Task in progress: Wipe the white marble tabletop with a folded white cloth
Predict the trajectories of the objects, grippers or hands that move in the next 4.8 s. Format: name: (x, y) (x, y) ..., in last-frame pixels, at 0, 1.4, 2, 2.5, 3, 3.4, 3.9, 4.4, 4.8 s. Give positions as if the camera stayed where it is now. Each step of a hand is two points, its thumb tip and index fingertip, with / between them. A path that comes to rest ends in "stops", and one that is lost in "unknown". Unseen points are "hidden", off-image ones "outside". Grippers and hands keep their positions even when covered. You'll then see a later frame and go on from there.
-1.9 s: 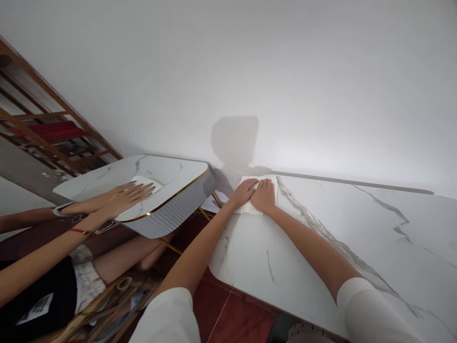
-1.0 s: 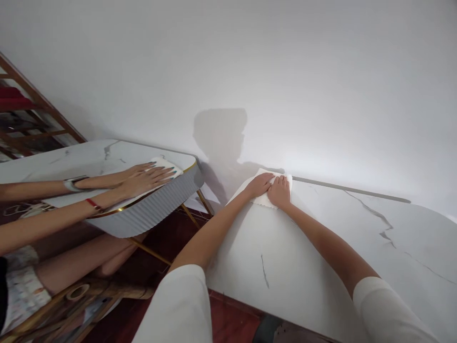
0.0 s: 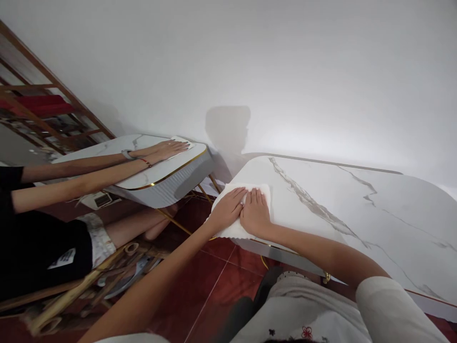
folded white cloth: (244, 212) (276, 165) (284, 171) (273, 184) (260, 209) (276, 209) (280, 178) (289, 164) (292, 171)
left hand: (241, 204)/(250, 192) (274, 159)/(279, 156) (282, 165)/(288, 160) (270, 178)/(277, 171) (256, 202)/(265, 190) (274, 202)/(280, 190) (278, 171)/(284, 164) (288, 160)/(293, 156) (292, 165)/(297, 161)
right hand: (243, 205)/(249, 191) (276, 161)/(278, 154) (284, 167)/(288, 159) (273, 179)/(277, 169) (258, 205)/(265, 189) (277, 205)/(281, 190) (281, 172)/(284, 164) (290, 162)/(291, 155) (294, 167)/(296, 159)

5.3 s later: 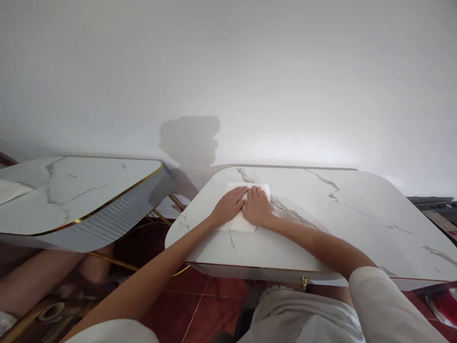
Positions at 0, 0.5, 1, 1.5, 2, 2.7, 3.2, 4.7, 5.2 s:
folded white cloth: (244, 207) (235, 237) (257, 205) (254, 181) (260, 174) (260, 190) (235, 220) (257, 179) (269, 175)
left hand: (243, 198)/(250, 189) (235, 224)/(242, 209) (255, 197)/(260, 187) (253, 175)/(258, 169) (257, 168)/(262, 165) (258, 182)/(265, 177) (236, 210)/(242, 199) (257, 172)/(261, 169) (268, 168)/(272, 165)

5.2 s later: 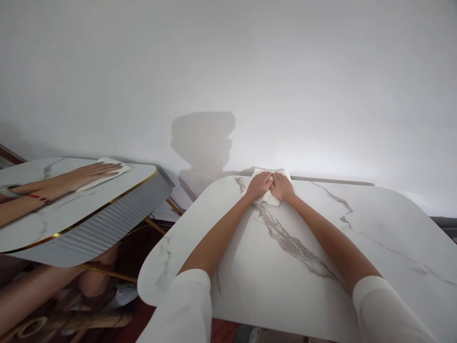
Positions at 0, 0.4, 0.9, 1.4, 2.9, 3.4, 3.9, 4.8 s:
folded white cloth: (271, 187) (275, 193) (266, 222) (253, 279) (279, 185) (290, 193) (280, 218) (308, 255)
left hand: (270, 179)/(275, 176) (274, 186)/(279, 181) (264, 212)/(270, 202) (252, 262)/(260, 239) (280, 180)/(283, 177) (289, 186)/(293, 181) (280, 210)/(286, 200) (306, 245)/(309, 226)
right hand: (271, 182)/(273, 173) (275, 189)/(278, 178) (268, 217)/(270, 201) (258, 270)/(260, 241) (283, 181)/(281, 173) (292, 189)/(292, 179) (285, 215)/(285, 199) (314, 251)/(308, 227)

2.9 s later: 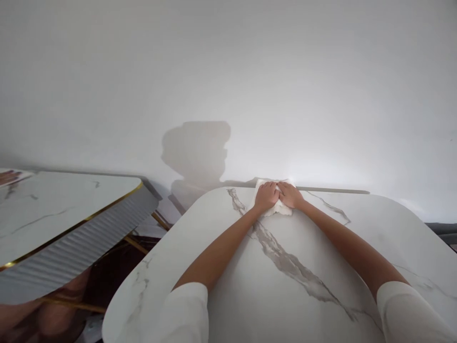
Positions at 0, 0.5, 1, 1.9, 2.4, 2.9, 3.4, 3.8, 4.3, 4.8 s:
folded white cloth: (275, 196) (286, 204) (277, 233) (308, 275) (294, 210) (301, 199) (317, 209) (321, 247) (349, 333) (344, 242)
left hand: (276, 190)/(278, 188) (285, 197)/(289, 191) (276, 224)/(282, 212) (306, 263)/(307, 240) (295, 203)/(297, 196) (301, 192)/(300, 187) (318, 202)/(318, 195) (319, 234)/(318, 220) (346, 306)/(339, 267) (345, 236)/(338, 217)
right hand: (279, 192)/(276, 184) (288, 200)/(288, 189) (282, 229)/(281, 212) (314, 270)/(307, 241) (298, 205)/(294, 196) (303, 189)/(298, 186) (320, 200)/(316, 191) (324, 232)/(316, 216) (355, 307)/(337, 269) (349, 233)/(338, 217)

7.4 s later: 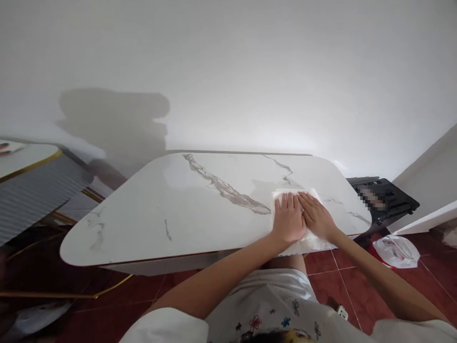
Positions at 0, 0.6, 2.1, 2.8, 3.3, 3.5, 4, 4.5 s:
folded white cloth: (301, 222) (312, 189) (312, 181) (332, 218) (341, 197) (334, 184) (315, 167) (307, 168)
left hand: (302, 214)/(298, 196) (314, 183)/(310, 173) (313, 174)/(312, 167) (336, 210)/(330, 194) (343, 190)/(340, 180) (336, 178)/(334, 171) (319, 160)/(317, 155) (309, 162)/(308, 156)
right hand: (304, 211)/(295, 195) (315, 181)/(308, 173) (315, 175)/(311, 167) (336, 208)/(329, 194) (345, 190)/(338, 181) (339, 178)/(333, 171) (321, 161)/(317, 156) (311, 162)/(307, 156)

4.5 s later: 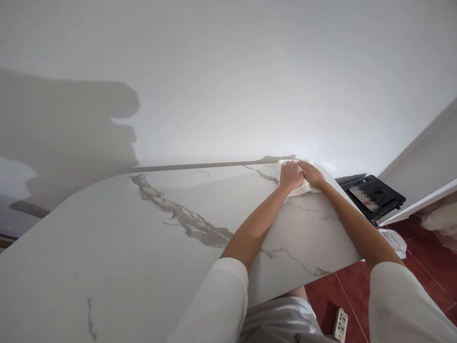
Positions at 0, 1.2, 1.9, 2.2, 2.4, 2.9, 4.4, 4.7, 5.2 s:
folded white cloth: (298, 177) (331, 252) (299, 196) (290, 181) (282, 176) (266, 184) (265, 207) (261, 185) (246, 176)
left hand: (300, 171)/(297, 163) (336, 242)/(327, 218) (300, 192)/(297, 179) (290, 175)/(290, 167) (282, 170)/(282, 163) (265, 179)/(265, 169) (262, 202)/(265, 188) (259, 180)/(262, 171) (243, 171)/(247, 163)
right hand: (302, 169)/(296, 162) (337, 236)/(327, 216) (303, 188)/(297, 178) (294, 173)/(289, 165) (285, 168)/(281, 161) (270, 176)/(265, 167) (267, 198)/(263, 186) (263, 178)/(261, 169) (248, 169)/(246, 162)

